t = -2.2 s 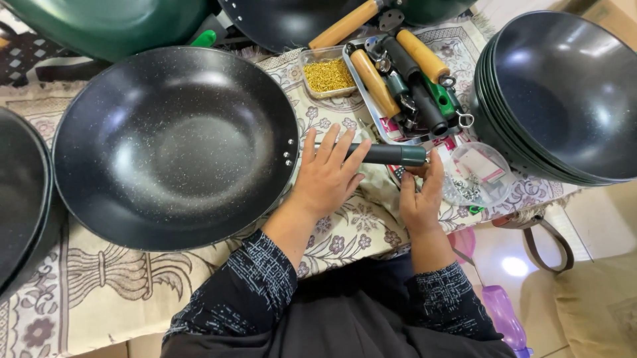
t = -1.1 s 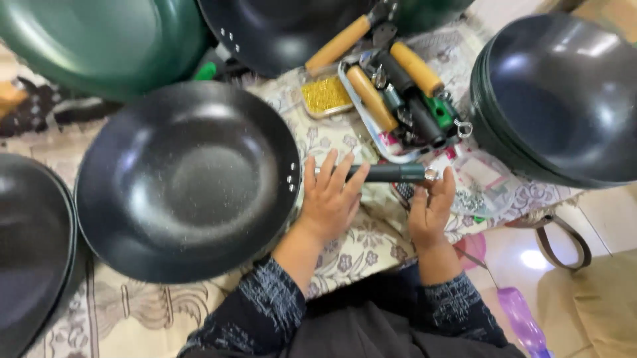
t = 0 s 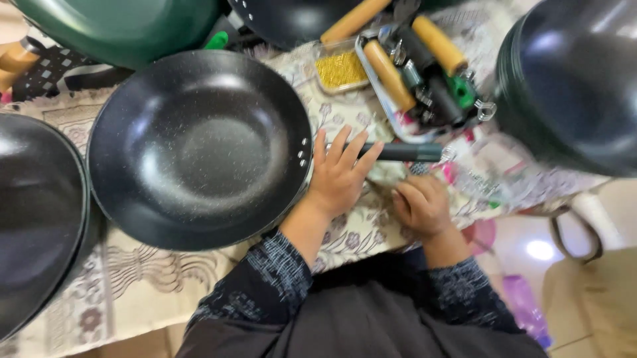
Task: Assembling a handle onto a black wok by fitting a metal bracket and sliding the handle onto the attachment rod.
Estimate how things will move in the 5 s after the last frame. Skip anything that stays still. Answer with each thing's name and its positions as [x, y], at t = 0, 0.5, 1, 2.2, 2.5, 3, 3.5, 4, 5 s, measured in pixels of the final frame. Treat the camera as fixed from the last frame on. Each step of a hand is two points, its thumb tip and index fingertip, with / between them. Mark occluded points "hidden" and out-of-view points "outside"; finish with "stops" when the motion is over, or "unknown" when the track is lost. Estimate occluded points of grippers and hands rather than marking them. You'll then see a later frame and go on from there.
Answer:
pink and white paper tag: hidden hidden hidden hidden hidden hidden [440, 164] [388, 174] [376, 183]
left hand: [365, 160]/[383, 144] [379, 165]/[396, 152] [391, 195]/[406, 187] [376, 204]/[390, 177] [391, 218]/[401, 179] [395, 208]/[397, 180] [391, 190]/[396, 169] [380, 182]/[382, 171] [372, 181]/[373, 179]
right hand: [392, 194]/[395, 185] [371, 187]/[374, 176] [405, 184]/[403, 181] [433, 189]/[423, 180] [427, 182]/[419, 173] [432, 181]/[435, 171] [430, 176]/[431, 168] [396, 182]/[400, 169] [396, 181]/[398, 178]

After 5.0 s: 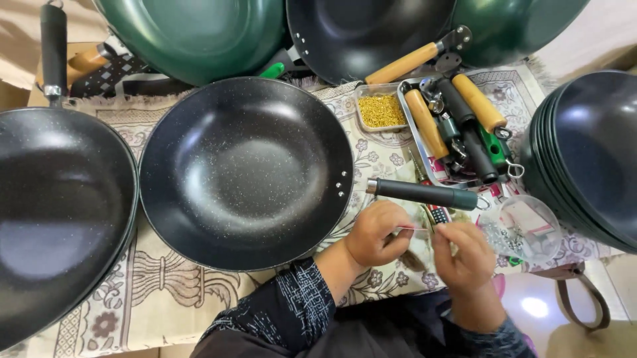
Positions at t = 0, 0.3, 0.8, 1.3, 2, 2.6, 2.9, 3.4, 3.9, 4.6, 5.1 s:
pink and white paper tag: [416, 230] [413, 232] [411, 226] [409, 225] [410, 229] [411, 229] [409, 229] [407, 228] [405, 224] [395, 231] [388, 236]
small gold safety pin: hidden hidden hidden hidden hidden hidden hidden [409, 104] [437, 193] [407, 231] [405, 222]
left hand: [414, 228]/[416, 226] [416, 232]/[412, 231] [408, 227]/[407, 224] [407, 226]/[406, 224] [405, 231]/[408, 224] [406, 231]/[409, 225] [407, 230]/[404, 226] [409, 231]/[409, 227] [406, 228]/[410, 221] [389, 224]/[404, 231] [397, 230]/[399, 233]
right hand: [433, 230]/[437, 227] [411, 167]/[408, 157] [395, 130]/[385, 129] [383, 133]/[387, 126] [401, 107]/[404, 108] [383, 124]/[394, 125] [388, 113]/[392, 117] [411, 106]/[410, 98] [448, 187]/[446, 185] [413, 230]/[413, 226] [411, 220]/[409, 217]

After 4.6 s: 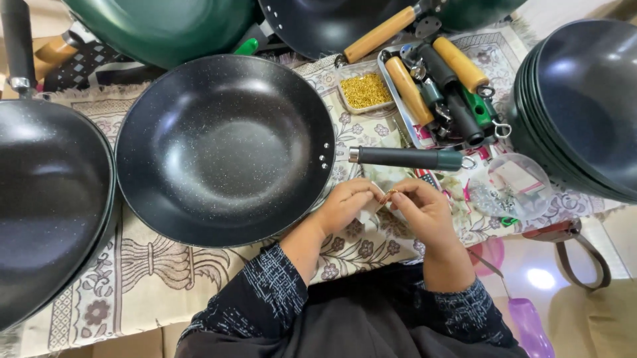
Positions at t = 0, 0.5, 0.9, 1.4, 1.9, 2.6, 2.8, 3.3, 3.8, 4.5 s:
small gold safety pin: [388, 196] [388, 190] [393, 185] [394, 120] hidden hidden hidden hidden hidden hidden
small gold safety pin: hidden hidden hidden hidden hidden hidden hidden [372, 64] [376, 55] [379, 52]
left hand: [370, 191]/[385, 197] [378, 197]/[381, 199] [376, 195]/[379, 195] [382, 197]/[391, 177] [381, 207]/[389, 178] [380, 201]/[387, 175] [378, 202]/[387, 177] [379, 197]/[387, 172] stops
right hand: [393, 194]/[393, 191] [394, 187]/[393, 185] [397, 188]/[396, 186] [399, 120]/[396, 113] [367, 75]/[367, 77] [359, 96]/[364, 93] [366, 88]/[369, 91] [376, 64]/[376, 63] [378, 58]/[378, 57] [385, 52]/[387, 55]

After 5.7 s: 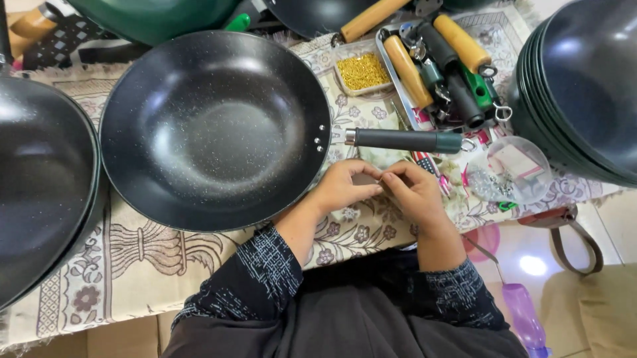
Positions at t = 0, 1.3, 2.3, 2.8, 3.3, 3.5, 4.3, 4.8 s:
pink and white paper tag: [366, 181] [361, 179] [374, 183] [382, 189] [383, 184] [378, 186] [375, 191] [375, 194]
small gold safety pin: [381, 180] [402, 171] [395, 172] [391, 182] [391, 177] [392, 176] [388, 173] [377, 174]
left hand: [384, 190]/[382, 177] [368, 170]/[369, 166] [361, 178]/[382, 155] [376, 184]/[381, 166] [384, 186]/[386, 178] [372, 183]/[376, 172] [370, 187]/[383, 169] [370, 188]/[383, 167]
right hand: [384, 175]/[382, 175] [406, 173]/[404, 162] [400, 173]/[398, 169] [388, 182]/[392, 180] [394, 178]/[396, 176] [397, 176]/[400, 174] [393, 176]/[396, 169] [382, 181]/[383, 174]

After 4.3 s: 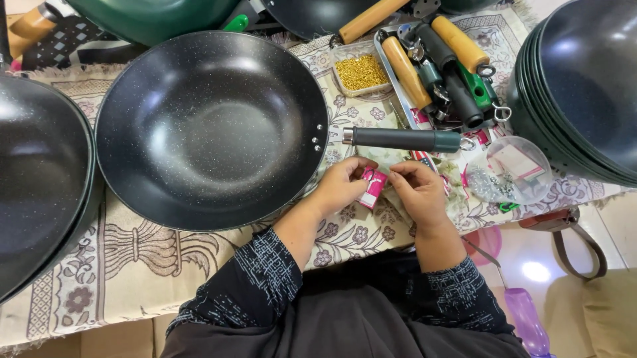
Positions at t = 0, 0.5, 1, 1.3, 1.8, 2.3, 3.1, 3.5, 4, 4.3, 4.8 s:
small gold safety pin: [385, 170] [373, 171] [377, 173] [375, 173] [375, 173] [375, 171] [377, 182] [375, 183] [371, 175] [377, 175] [381, 181]
left hand: [367, 184]/[380, 166] [366, 185]/[379, 164] [366, 185]/[378, 165] [367, 186]/[378, 164] [369, 187]/[378, 163] [370, 186]/[379, 163] [376, 187]/[380, 181] [372, 191]/[376, 186] [361, 178]/[364, 177] [367, 176]/[370, 172] [368, 179]/[372, 176]
right hand: [389, 173]/[393, 166] [379, 178]/[379, 171] [381, 176]/[380, 170] [381, 176]/[381, 170] [381, 178]/[380, 172] [381, 176]/[381, 168] [377, 183]/[377, 177] [375, 186]/[376, 178] [379, 190]/[376, 175] [384, 183]/[381, 175] [389, 184]/[384, 176]

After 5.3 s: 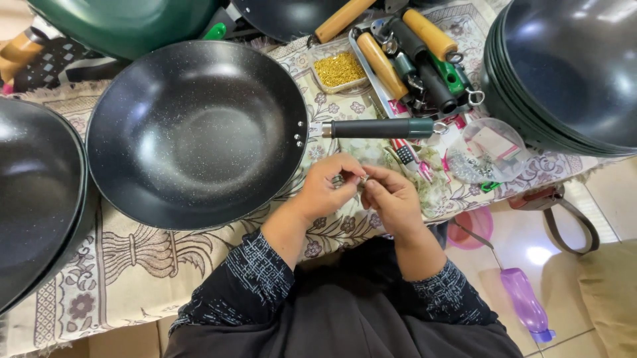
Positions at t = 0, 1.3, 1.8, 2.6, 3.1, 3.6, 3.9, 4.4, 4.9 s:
pink and white paper tag: [361, 183] hidden [431, 163] [414, 159] [418, 161] [422, 162] stops
small gold safety pin: [363, 179] hidden [440, 149] [428, 128] hidden hidden hidden [436, 148] [439, 147]
left hand: [362, 177]/[366, 173] [446, 181]/[455, 181] [448, 133]/[452, 134] [429, 120]/[432, 120] [431, 128]/[429, 128] [432, 133]/[431, 133] [429, 136]/[435, 143] [435, 143]/[443, 148] [437, 146]/[442, 148]
right hand: [366, 184]/[364, 168] [432, 184]/[429, 174] [436, 154]/[435, 154] [429, 130]/[428, 130] [434, 132]/[432, 133] [426, 149]/[428, 141] [423, 167]/[421, 146] [421, 160]/[425, 151] [431, 157]/[432, 154]

